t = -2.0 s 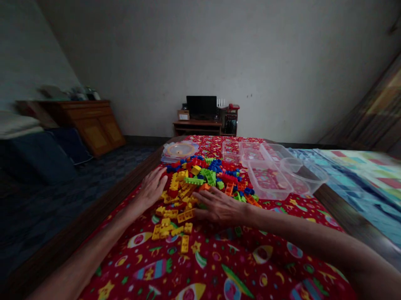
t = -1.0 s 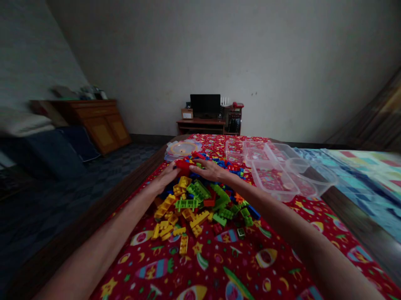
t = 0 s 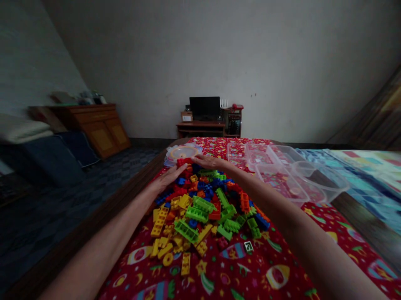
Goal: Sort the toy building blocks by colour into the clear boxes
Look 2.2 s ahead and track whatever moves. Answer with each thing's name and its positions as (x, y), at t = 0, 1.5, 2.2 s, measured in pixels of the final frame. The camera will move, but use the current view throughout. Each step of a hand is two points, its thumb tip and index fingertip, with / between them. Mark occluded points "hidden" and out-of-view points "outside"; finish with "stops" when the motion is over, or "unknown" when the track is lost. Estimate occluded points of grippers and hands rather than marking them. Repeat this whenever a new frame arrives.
pile of colourful building blocks: (202, 204) (210, 206) (212, 198)
left hand: (189, 163)/(191, 160) (211, 180)/(207, 161) (194, 218)/(194, 195)
right hand: (188, 159)/(190, 161) (231, 181)/(225, 175) (210, 218)/(204, 207)

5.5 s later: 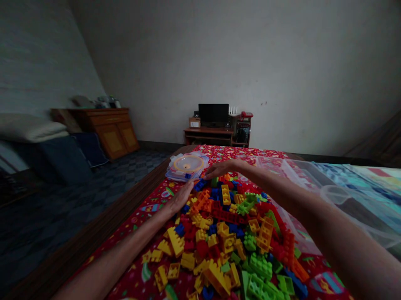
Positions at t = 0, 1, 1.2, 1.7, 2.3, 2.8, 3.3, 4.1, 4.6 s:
pile of colourful building blocks: (222, 233) (222, 236) (222, 237) (231, 246) (244, 256) (234, 248) (224, 249) (227, 260) (218, 236)
left hand: (192, 181)/(199, 179) (187, 179)/(188, 177) (188, 177)/(187, 176) (208, 194)/(208, 185) (215, 273)/(227, 236) (225, 243)/(231, 217) outside (230, 220)/(230, 216) (188, 289)/(187, 226)
right hand: (203, 182)/(205, 181) (204, 189)/(203, 190) (212, 193)/(207, 192) (243, 196)/(235, 186) (287, 277)/(272, 228) (247, 256)/(237, 220) (287, 202)/(270, 189) (274, 212)/(257, 202) (240, 236)/(235, 207)

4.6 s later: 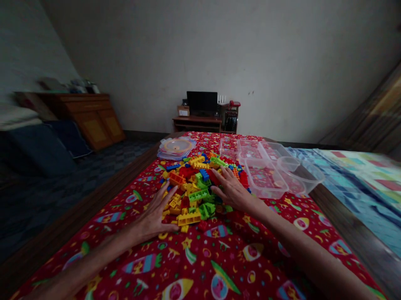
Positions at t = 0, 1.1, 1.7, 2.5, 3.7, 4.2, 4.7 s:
pile of colourful building blocks: (197, 187) (204, 189) stops
green building block: hidden hidden (266, 141) (274, 154) stops
left hand: (177, 225)/(175, 188) (191, 159)/(197, 162) (191, 160)/(197, 162) (191, 160)/(197, 162) (203, 174)/(203, 156) (206, 164)/(203, 150) (206, 163)/(207, 157)
right hand: (213, 189)/(211, 172) (228, 170)/(222, 170) (265, 147)/(264, 153) (214, 171)/(215, 170) (229, 158)/(229, 161) (224, 163)/(224, 166) (236, 156)/(237, 157)

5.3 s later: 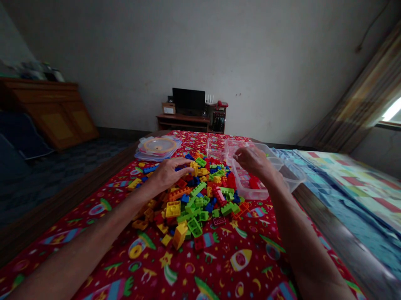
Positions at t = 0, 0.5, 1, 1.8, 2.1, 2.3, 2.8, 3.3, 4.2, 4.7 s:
long yellow building block: (193, 167) (195, 159) (211, 154) (239, 150) (236, 155) stops
orange building block: hidden hidden hidden hidden hidden (178, 180) (186, 176) (196, 173) (205, 176) (210, 167)
curved yellow building block: (174, 209) (174, 209) (174, 209) (174, 209) (174, 209) (174, 209) (174, 209) (174, 209) (168, 216) (141, 249)
left hand: (195, 169)/(194, 166) (193, 162)/(194, 164) (183, 171)/(185, 169) (181, 184)/(185, 179) (182, 184)/(183, 181) (183, 183)/(179, 180) (193, 171)/(189, 170) (184, 172)/(181, 179) (183, 180)/(187, 173) (182, 181)/(190, 171)
right hand: (236, 156)/(236, 160) (200, 169)/(202, 167) (218, 159)/(216, 159) (241, 151)/(243, 155) unknown

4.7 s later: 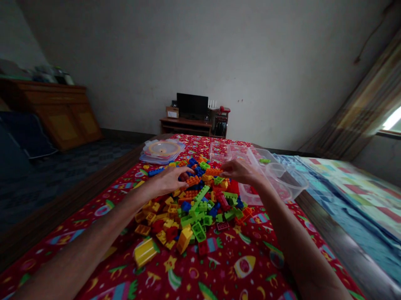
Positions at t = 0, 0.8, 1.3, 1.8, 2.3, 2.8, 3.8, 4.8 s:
orange building block: (214, 172) (219, 154) stops
orange building block: (193, 180) (197, 170) (208, 166) (219, 156) stops
small yellow building block: hidden hidden hidden hidden (207, 175) (207, 180) hidden (204, 167)
curved yellow building block: (145, 252) (140, 259) stops
left hand: (187, 185)/(194, 175) (193, 178)/(198, 160) (193, 175)/(198, 169) (186, 172)/(192, 170) (190, 181)/(192, 183) (197, 186)/(199, 183) (196, 180)/(193, 176) (198, 174)/(195, 168)
right hand: (221, 174)/(229, 178) (201, 174)/(197, 173) (212, 164)/(215, 166) (209, 166)/(213, 172) (213, 174)/(209, 176) (211, 181)/(205, 180) (201, 176)/(199, 179) (207, 171)/(209, 176)

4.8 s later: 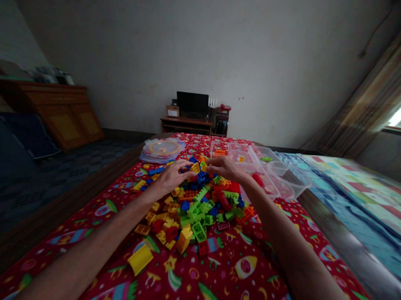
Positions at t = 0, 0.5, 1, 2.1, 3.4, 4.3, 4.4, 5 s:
small yellow building block: (204, 166) (243, 154) (247, 160) stops
yellow building block: (195, 168) (196, 171) (197, 172) (172, 172) hidden hidden hidden hidden
long thin green building block: (202, 193) (202, 193) (202, 193) (205, 190) (234, 162) (268, 159) stops
left hand: (198, 173)/(195, 167) (196, 177)/(196, 168) (198, 176)/(197, 173) (205, 195)/(203, 188) (179, 169)/(182, 168) (179, 169)/(181, 168) stops
right hand: (208, 170)/(210, 175) (243, 152)/(242, 156) (209, 168)/(203, 165) (232, 160)/(230, 165) (241, 157)/(239, 161) (230, 155)/(225, 152) (209, 170)/(203, 161) (217, 162)/(211, 157)

